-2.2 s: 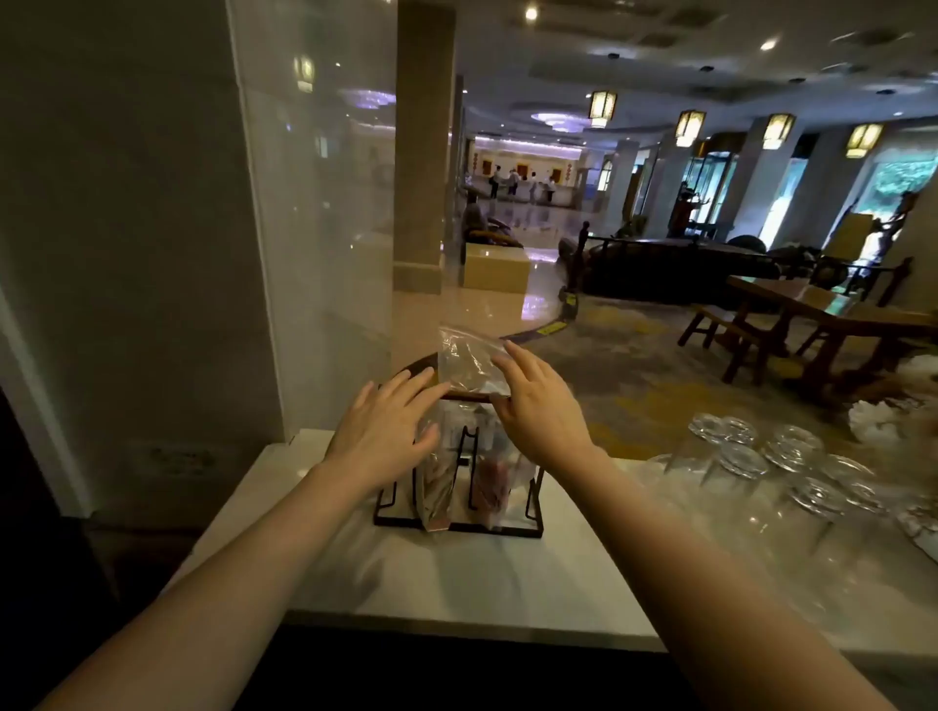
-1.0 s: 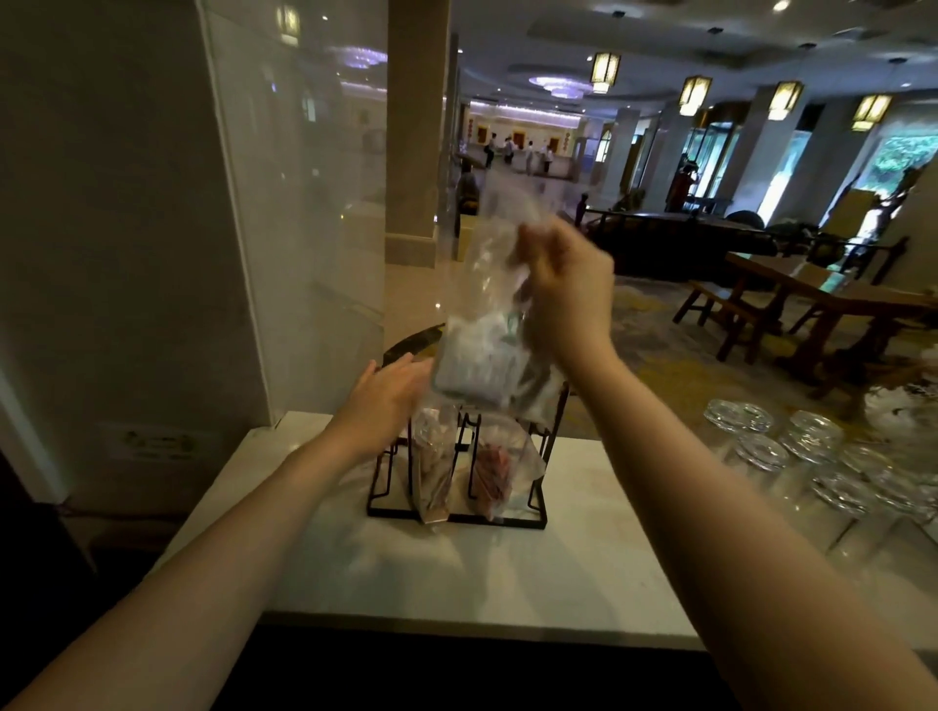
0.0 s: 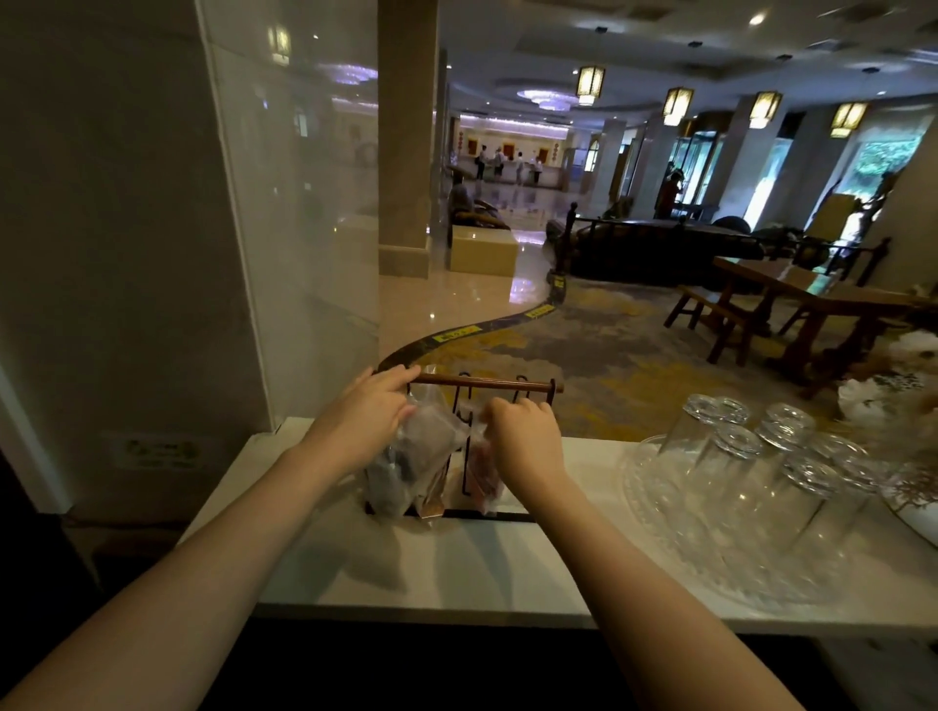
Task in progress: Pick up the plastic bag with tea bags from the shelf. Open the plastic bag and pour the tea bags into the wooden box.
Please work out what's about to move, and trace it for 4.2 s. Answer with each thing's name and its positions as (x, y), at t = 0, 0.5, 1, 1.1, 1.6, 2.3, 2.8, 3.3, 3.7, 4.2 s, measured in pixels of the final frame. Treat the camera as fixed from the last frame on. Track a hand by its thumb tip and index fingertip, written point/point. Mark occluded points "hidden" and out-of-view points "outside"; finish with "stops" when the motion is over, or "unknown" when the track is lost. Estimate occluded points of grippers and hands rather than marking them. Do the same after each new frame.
clear zip bag of white-green tea bags: (407, 457) (368, 508) (375, 501) (374, 503) (377, 505) outside outside outside outside outside
clear zip bag of red tea bags: (485, 472) (496, 501) (458, 524) (462, 526) (545, 572) outside outside outside outside outside
clear zip bag of brown-white tea bags: (434, 491) (424, 447) (417, 424) (417, 426) (463, 549) outside outside outside outside outside
left hand: (416, 409)/(407, 434) (408, 468)/(392, 466) (410, 459)/(391, 461) (411, 460)/(391, 464) (415, 452)/(408, 463) outside outside outside outside outside
right hand: (500, 428)/(492, 418) (437, 402)/(447, 396) (420, 432)/(428, 432) (420, 434)/(428, 437) (493, 421)/(518, 461) outside outside outside outside outside

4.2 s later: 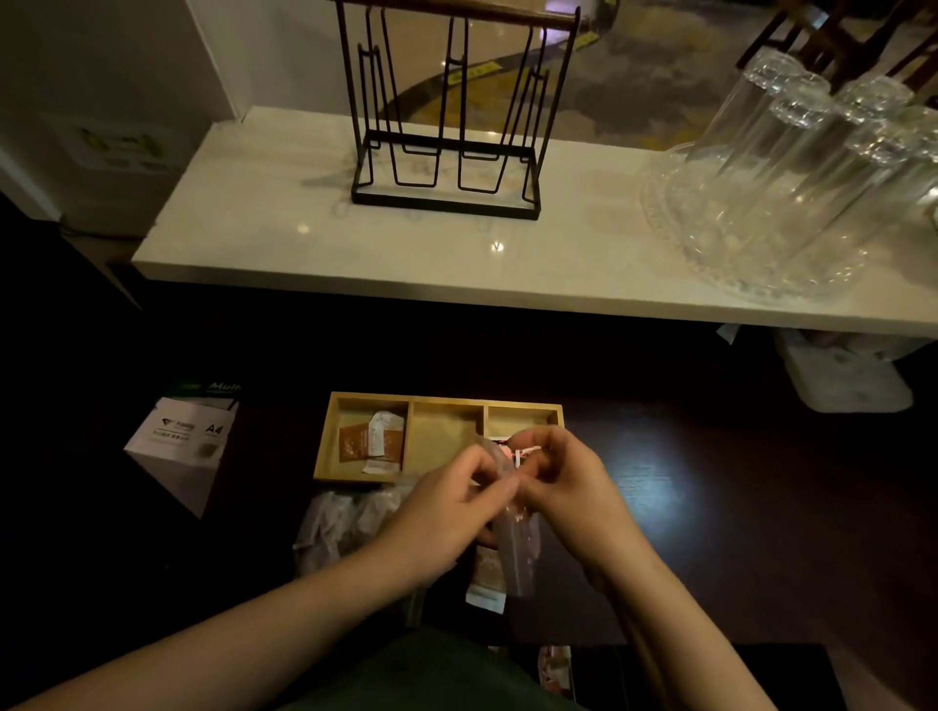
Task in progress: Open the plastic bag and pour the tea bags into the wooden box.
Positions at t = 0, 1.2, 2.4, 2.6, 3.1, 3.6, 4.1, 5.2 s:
clear zip bag of red tea bags: (513, 528) (485, 521) (488, 531) (490, 532) (494, 537) (495, 531) (491, 521) (446, 454)
left hand: (517, 476)/(517, 483) (481, 480)/(477, 497) (485, 501)/(492, 512) (481, 488)/(489, 511) (476, 481)/(481, 502) (479, 490)/(481, 499) (484, 471)/(494, 501) (411, 442)/(456, 471)
right hand: (502, 478)/(506, 447) (484, 484)/(483, 469) (490, 499)/(483, 495) (491, 503)/(484, 502) (490, 502)/(484, 504) (496, 489)/(490, 503) (490, 460)/(487, 469) (468, 386)/(484, 384)

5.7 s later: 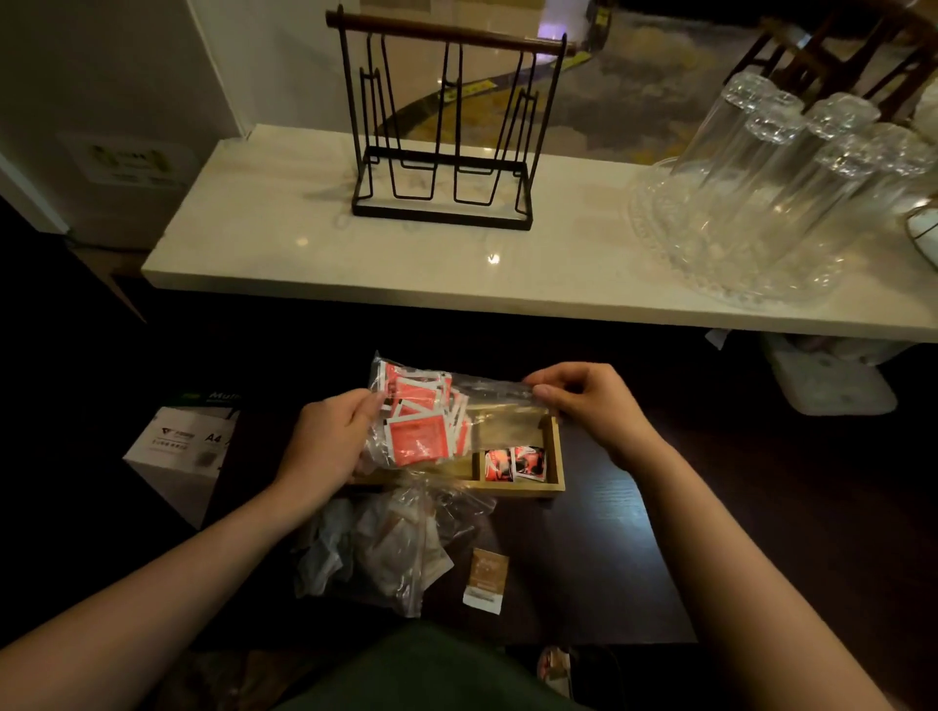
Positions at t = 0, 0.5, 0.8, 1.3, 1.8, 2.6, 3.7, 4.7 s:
clear zip bag of red tea bags: (437, 418) (469, 419) (484, 418) (506, 412) (521, 410) (590, 390) (614, 436) (614, 436)
clear zip bag of brown-white tea bags: (415, 531) (415, 531) (415, 531) (415, 531) (415, 531) (415, 531) (406, 532) (429, 553)
left hand: (379, 391)/(380, 427) (423, 387)/(393, 422) (449, 386)/(421, 418) (480, 380)/(464, 407) (506, 372)/(494, 394) (459, 492)/(435, 482) (391, 544)/(406, 521) (428, 487)/(434, 507)
right hand: (536, 391)/(526, 383) (543, 423)/(536, 418) (546, 425)/(542, 425) (561, 428)/(552, 427) (569, 437)/(562, 433) (651, 431)/(648, 433) (454, 489)/(451, 485) (422, 517)/(420, 514)

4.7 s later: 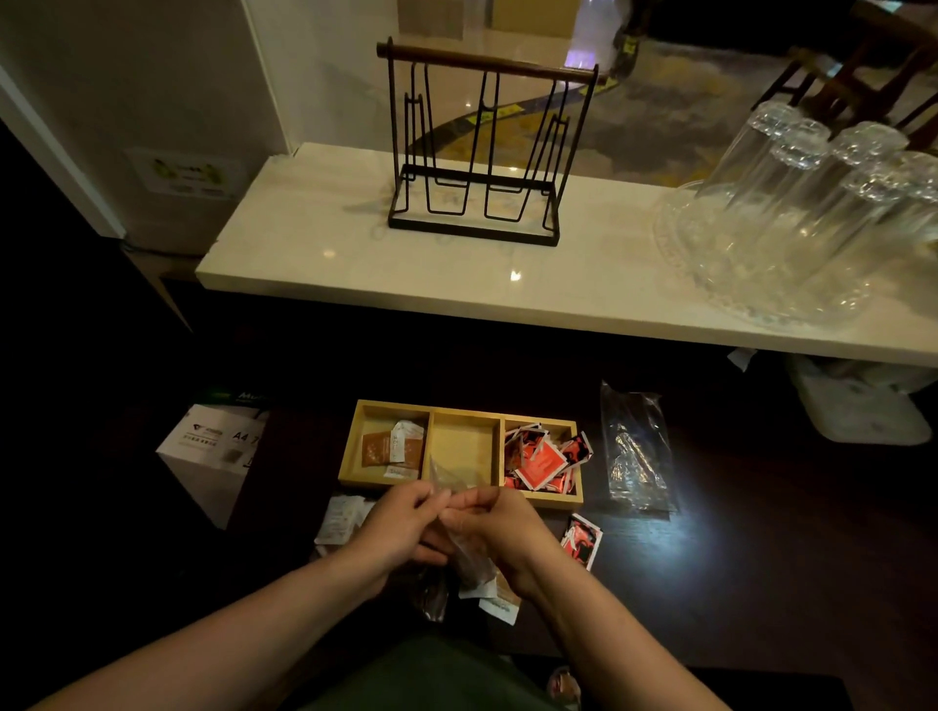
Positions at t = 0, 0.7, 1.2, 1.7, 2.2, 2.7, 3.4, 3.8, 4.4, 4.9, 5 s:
clear zip bag of brown-white tea bags: (457, 540) (469, 516) (440, 496) (370, 421) (305, 412) (310, 412) (330, 402) (339, 396) (352, 376) (587, 420) (631, 448)
left hand: (449, 488)/(455, 509) (420, 488)/(424, 515) (444, 480)/(443, 506) (327, 398)/(365, 407) (239, 366)/(261, 376) (256, 354)/(251, 384) (300, 325)/(287, 356) (311, 317)/(295, 348) (297, 312)/(293, 338) (444, 520)/(457, 501) (456, 565)/(474, 540)
right hand: (443, 517)/(441, 515) (510, 467)/(511, 469) (445, 497)/(441, 471) (405, 351)/(409, 352) (398, 391)/(394, 390) (403, 395)/(397, 395) (417, 398)/(410, 399) (423, 392)/(414, 389) (448, 373)/(439, 369) (653, 441)/(650, 438) (688, 466)/(688, 462)

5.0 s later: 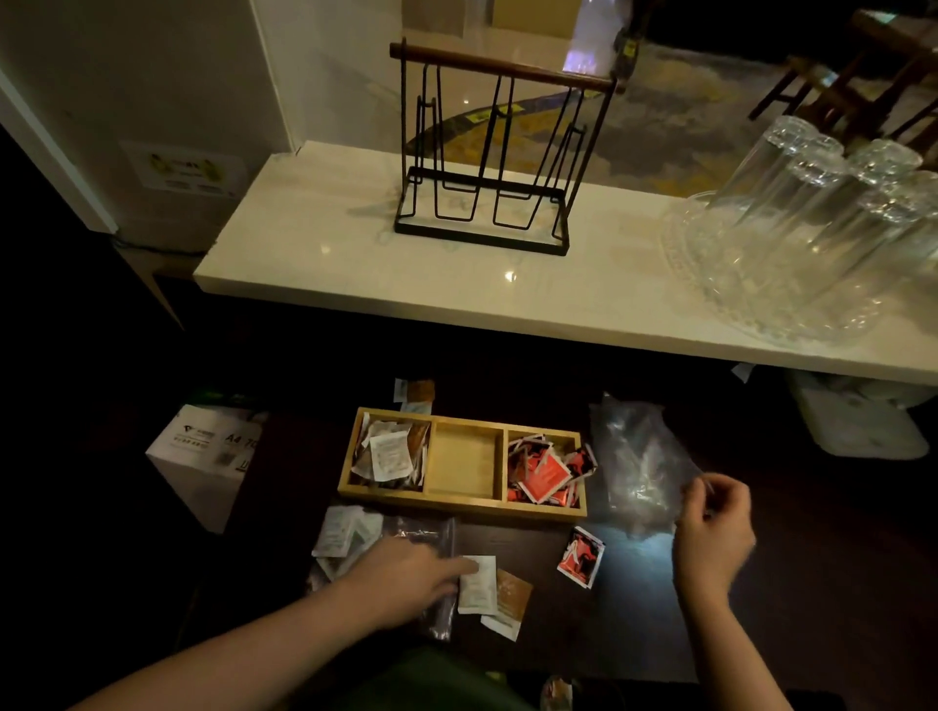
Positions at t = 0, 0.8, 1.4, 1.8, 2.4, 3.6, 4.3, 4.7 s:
clear zip bag of white-green tea bags: (378, 554) (389, 566) (411, 559) (433, 561) (438, 564) (440, 538) (430, 510) (394, 459)
left hand: (460, 582)/(478, 555) (403, 544)/(396, 506) (432, 541)/(432, 548) (440, 534)/(441, 536) (440, 526)/(435, 546) (422, 503)/(414, 533) (369, 470)/(418, 485) (318, 406)/(345, 423)
right hand: (697, 483)/(697, 480) (509, 506)/(503, 495) (397, 560)/(407, 512) (436, 537)/(431, 541) (439, 526)/(432, 525) (419, 552)/(411, 490) (439, 428)/(429, 411) (472, 421)/(471, 414)

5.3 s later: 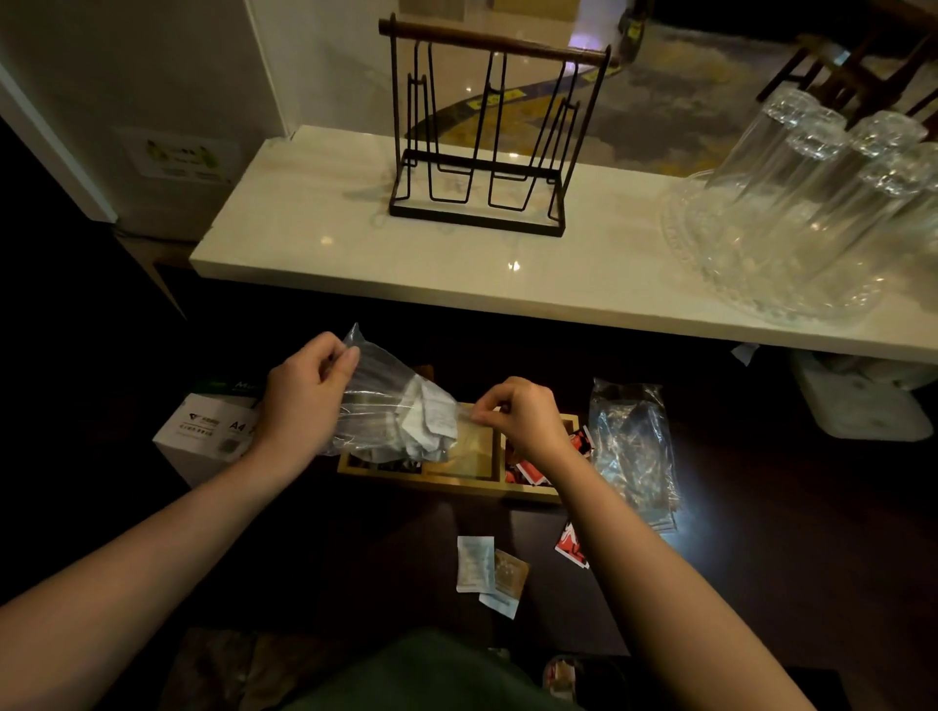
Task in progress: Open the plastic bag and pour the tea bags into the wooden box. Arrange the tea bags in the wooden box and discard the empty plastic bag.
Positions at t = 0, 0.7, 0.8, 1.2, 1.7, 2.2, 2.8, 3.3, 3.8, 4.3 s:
clear zip bag of white-green tea bags: (396, 408) (422, 402) (427, 401) (432, 394) (545, 367) (656, 460) (660, 473) stops
brown and white tea packet: (506, 583) (506, 583) (506, 583) (506, 583) (506, 583) (506, 583) hidden hidden (485, 504) (453, 435)
white tea packet: (475, 564) (475, 564) (475, 564) (475, 564) (475, 564) (475, 564) (476, 543) (472, 556) (483, 516) (449, 467)
brown and white tea packet: (424, 372) (424, 372) (424, 372) (424, 372) (424, 372) (420, 373) (408, 357) (398, 343) (423, 429) (445, 430)
left hand: (354, 348)/(344, 378) (395, 333)/(382, 362) (401, 335)/(389, 362) (408, 332)/(398, 359) (407, 363)/(406, 362) (413, 374)/(428, 357) (425, 397)/(429, 377) (405, 353)/(398, 312) (429, 435)/(429, 417) (449, 422)/(462, 431)
right hand: (472, 416)/(475, 414) (488, 416)/(491, 417) (491, 417)/(493, 417) (503, 413)/(504, 415) (611, 420)/(609, 413) (690, 497)/(693, 489) (477, 607)/(467, 541) (481, 592)/(467, 558) (489, 518)/(478, 514) (453, 494)/(450, 508)

